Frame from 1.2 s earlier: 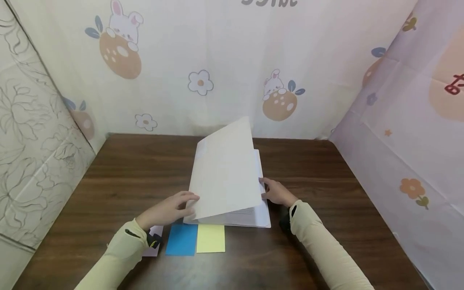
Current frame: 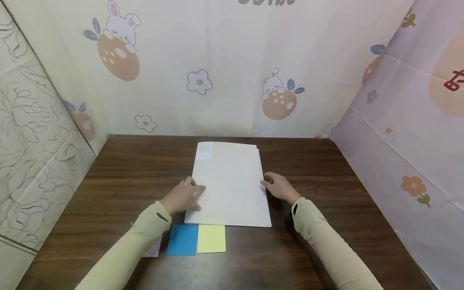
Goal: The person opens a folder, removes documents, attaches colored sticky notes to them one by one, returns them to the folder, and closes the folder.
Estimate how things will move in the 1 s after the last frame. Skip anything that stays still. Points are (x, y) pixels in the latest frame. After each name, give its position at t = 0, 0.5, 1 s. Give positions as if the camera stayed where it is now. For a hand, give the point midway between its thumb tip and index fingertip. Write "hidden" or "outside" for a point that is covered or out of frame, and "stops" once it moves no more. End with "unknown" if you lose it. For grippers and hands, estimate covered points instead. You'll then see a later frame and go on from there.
white document folder: (228, 184) (230, 177) (231, 174)
left hand: (209, 199) (214, 191) (217, 189)
right hand: (269, 180) (257, 190) (258, 186)

